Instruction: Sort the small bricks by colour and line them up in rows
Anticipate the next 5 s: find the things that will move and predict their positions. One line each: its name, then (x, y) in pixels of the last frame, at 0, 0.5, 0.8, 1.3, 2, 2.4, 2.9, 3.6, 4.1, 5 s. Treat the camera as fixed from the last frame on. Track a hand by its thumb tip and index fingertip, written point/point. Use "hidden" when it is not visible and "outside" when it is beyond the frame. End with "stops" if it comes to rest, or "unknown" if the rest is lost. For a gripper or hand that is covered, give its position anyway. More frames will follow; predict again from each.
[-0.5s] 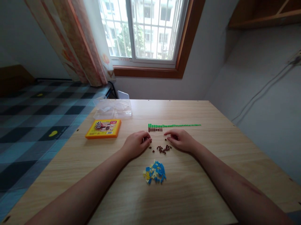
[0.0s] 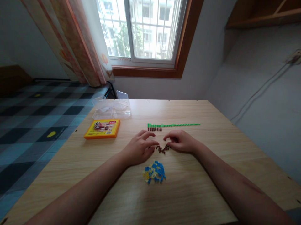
small brown brick: (157, 148) (157, 147) (155, 148) (151, 143) (150, 141) (150, 141) (150, 141) (152, 138) stops
left hand: (153, 148)/(159, 147) (152, 149)/(158, 148) (147, 148)/(156, 150) (146, 143)/(151, 146) (144, 144)/(149, 149) (146, 149)/(152, 154) (141, 142)/(146, 146) (146, 140)/(153, 139) (147, 143)/(153, 146) (147, 143)/(154, 147)
right hand: (169, 144)/(165, 142) (173, 144)/(168, 145) (173, 144)/(169, 145) (173, 144)/(169, 145) (172, 144)/(169, 145) (172, 143)/(169, 144) (171, 140)/(166, 141) (169, 139)/(166, 140) (170, 144)/(167, 146) (170, 146)/(167, 148)

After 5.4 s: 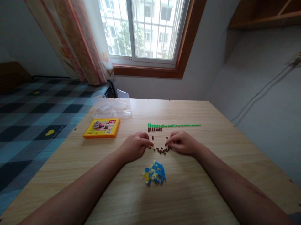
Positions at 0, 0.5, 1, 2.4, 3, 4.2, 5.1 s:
small brown brick: (167, 137) (167, 137) (167, 137) (167, 137) (167, 137) (163, 129) (163, 129)
left hand: (147, 144)/(154, 147) (147, 144)/(154, 147) (147, 144)/(154, 148) (146, 144)/(154, 148) (142, 139)/(149, 139) stops
right hand: (169, 145)/(166, 147) (173, 147)/(170, 150) (171, 149)/(167, 151) (169, 147)/(166, 149) (173, 136)/(170, 138) (165, 129)/(163, 130) (165, 130)/(163, 131)

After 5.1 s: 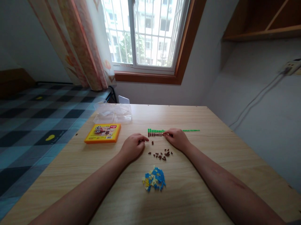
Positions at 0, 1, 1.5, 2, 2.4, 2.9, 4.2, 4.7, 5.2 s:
small brown brick: (152, 144) (152, 144) (152, 144) (152, 144) (152, 144) (152, 144) (167, 135) stops
small brown brick: (152, 142) (154, 142) (166, 137) (165, 135) stops
left hand: (142, 142)/(149, 142) (145, 143)/(153, 143) (145, 144)/(153, 145) (145, 143)/(153, 144) (145, 143)/(154, 143) (145, 143)/(152, 144) (145, 143)/(152, 145) (144, 143)/(152, 145) (146, 148)/(152, 148)
right hand: (165, 135)/(163, 136) (160, 142)/(153, 142) (168, 137)/(167, 139) (166, 135)/(165, 137) (166, 135)/(165, 136) (165, 137)/(163, 137) (168, 135)/(167, 136) (168, 135)/(166, 136) (168, 138)/(166, 139)

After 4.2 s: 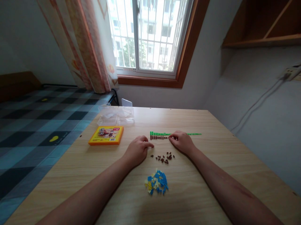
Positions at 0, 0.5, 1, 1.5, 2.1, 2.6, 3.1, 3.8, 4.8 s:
small brown brick: (152, 156) (152, 156) (152, 156) (152, 155) (152, 146) (154, 146) (153, 146) (156, 145) (156, 145)
left hand: (148, 146)/(154, 147) (147, 146)/(154, 147) (149, 150)/(155, 151) (150, 155)/(153, 156) (151, 147)/(153, 149) (151, 147)/(154, 148) (149, 147)/(153, 147) (151, 151)/(155, 153) (151, 154)/(155, 157)
right hand: (170, 138)/(169, 139) (170, 138)/(169, 139) (170, 141)/(168, 142) (171, 138)/(170, 139) (171, 152)/(169, 152) (171, 149)/(169, 151) (172, 148)/(169, 148) (174, 150)/(169, 151) (166, 158)/(162, 159)

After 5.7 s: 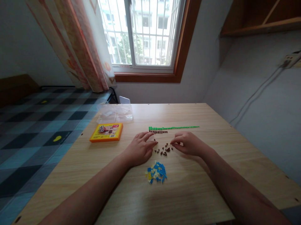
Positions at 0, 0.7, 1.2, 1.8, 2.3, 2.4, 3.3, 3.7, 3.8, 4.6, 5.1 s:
left hand: (151, 149)/(158, 143) (148, 148)/(156, 145) (150, 154)/(161, 152) (148, 147)/(156, 148) (154, 151)/(160, 147) (154, 150)/(159, 146) (152, 145)/(156, 142) (151, 143)/(156, 141) (151, 143)/(155, 141) (151, 142)/(154, 140) (151, 145)/(154, 146)
right hand: (173, 145)/(171, 147) (168, 154)/(165, 155) (167, 157)/(162, 157) (164, 149)/(160, 147) (172, 136)/(175, 143) (172, 136)/(175, 144) (173, 153)/(168, 156) (173, 153)/(168, 156) (174, 152)/(169, 155) (174, 153)/(169, 156) (170, 140)/(169, 142)

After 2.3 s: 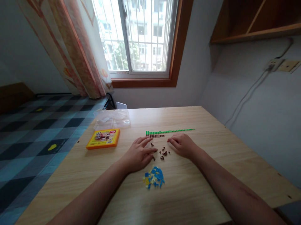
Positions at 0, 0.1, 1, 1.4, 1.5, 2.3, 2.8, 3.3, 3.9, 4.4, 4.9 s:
left hand: (152, 156)/(158, 151) (152, 155)/(157, 151) (150, 150)/(154, 147) (149, 148)/(153, 146) (149, 148)/(153, 146) (148, 147)/(152, 145) (148, 150)/(152, 151) (149, 148)/(152, 146) (148, 147)/(151, 143) (148, 147)/(151, 144) (147, 146)/(148, 149)
right hand: (169, 140)/(172, 147) (169, 140)/(172, 147) (170, 157)/(166, 160) (170, 157)/(166, 160) (171, 157)/(167, 160) (171, 157)/(167, 161) (168, 144)/(166, 146) (166, 143)/(161, 143) (167, 144)/(162, 143) (169, 143)/(164, 143) (166, 146)/(162, 146)

